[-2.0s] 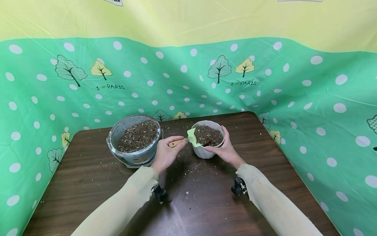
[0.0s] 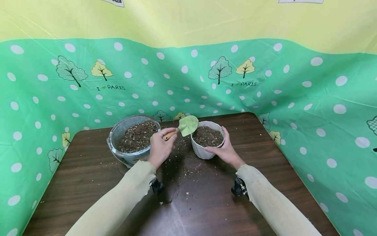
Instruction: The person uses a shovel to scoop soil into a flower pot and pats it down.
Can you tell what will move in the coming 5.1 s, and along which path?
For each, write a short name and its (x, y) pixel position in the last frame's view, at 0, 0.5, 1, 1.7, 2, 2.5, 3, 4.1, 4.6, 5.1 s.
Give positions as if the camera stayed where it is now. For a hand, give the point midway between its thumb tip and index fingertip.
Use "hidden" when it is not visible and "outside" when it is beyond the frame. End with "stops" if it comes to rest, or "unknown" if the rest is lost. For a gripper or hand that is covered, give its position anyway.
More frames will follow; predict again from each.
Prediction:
small green shovel with wooden handle: (184, 127) (178, 124) (145, 124) (118, 125) (118, 129) (127, 138) (129, 140) stops
left hand: (182, 132) (175, 128) (141, 126) (113, 124) (115, 128) (126, 139) (130, 143) stops

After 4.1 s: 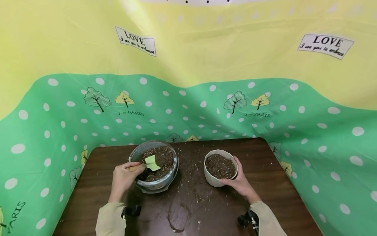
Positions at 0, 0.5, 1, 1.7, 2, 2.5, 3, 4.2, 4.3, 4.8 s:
small green shovel with wooden handle: (148, 163) (148, 163) (148, 164) (148, 163) (148, 162) (152, 156) (171, 155) (197, 163) stops
left hand: (147, 166) (147, 166) (147, 167) (145, 167) (145, 167) (148, 162) (167, 159) (198, 166) stops

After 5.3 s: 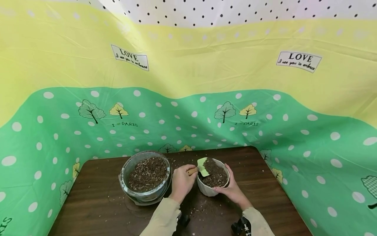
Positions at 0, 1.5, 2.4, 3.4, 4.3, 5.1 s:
small green shovel with wooden handle: (201, 168) (187, 165) (132, 164) (142, 175) (141, 172) (169, 167)
left hand: (202, 170) (186, 169) (129, 169) (141, 179) (138, 177) (167, 171)

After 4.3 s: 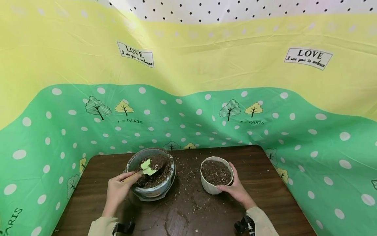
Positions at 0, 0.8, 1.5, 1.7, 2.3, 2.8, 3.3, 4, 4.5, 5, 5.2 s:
small green shovel with wooden handle: (145, 169) (173, 165) (202, 171) (207, 173) (206, 168) (202, 165) (194, 159) (152, 155) (133, 166) (142, 174) (149, 176)
left hand: (143, 173) (171, 169) (202, 173) (208, 175) (208, 171) (203, 170) (193, 165) (148, 161) (130, 171) (141, 178) (149, 179)

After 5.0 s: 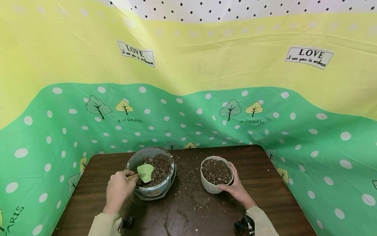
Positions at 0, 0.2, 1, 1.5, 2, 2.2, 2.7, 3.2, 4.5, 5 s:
small green shovel with wooden handle: (142, 174) (149, 175) (148, 168) (150, 167) (171, 168) (182, 169) (202, 173) (204, 175) (213, 172) (211, 165)
left hand: (141, 177) (149, 179) (148, 172) (149, 172) (170, 172) (181, 174) (201, 176) (204, 179) (213, 175) (210, 169)

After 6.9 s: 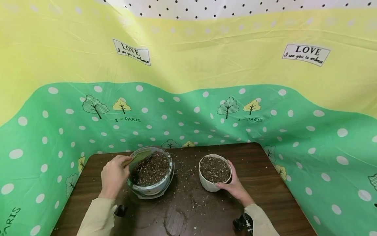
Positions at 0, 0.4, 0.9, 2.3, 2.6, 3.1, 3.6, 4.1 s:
small green shovel with wooden handle: (137, 157) (141, 163) (146, 169) (146, 164) (155, 162) (178, 164) (196, 171) (200, 172)
left hand: (134, 162) (138, 166) (146, 171) (144, 168) (153, 166) (175, 168) (195, 175) (201, 175)

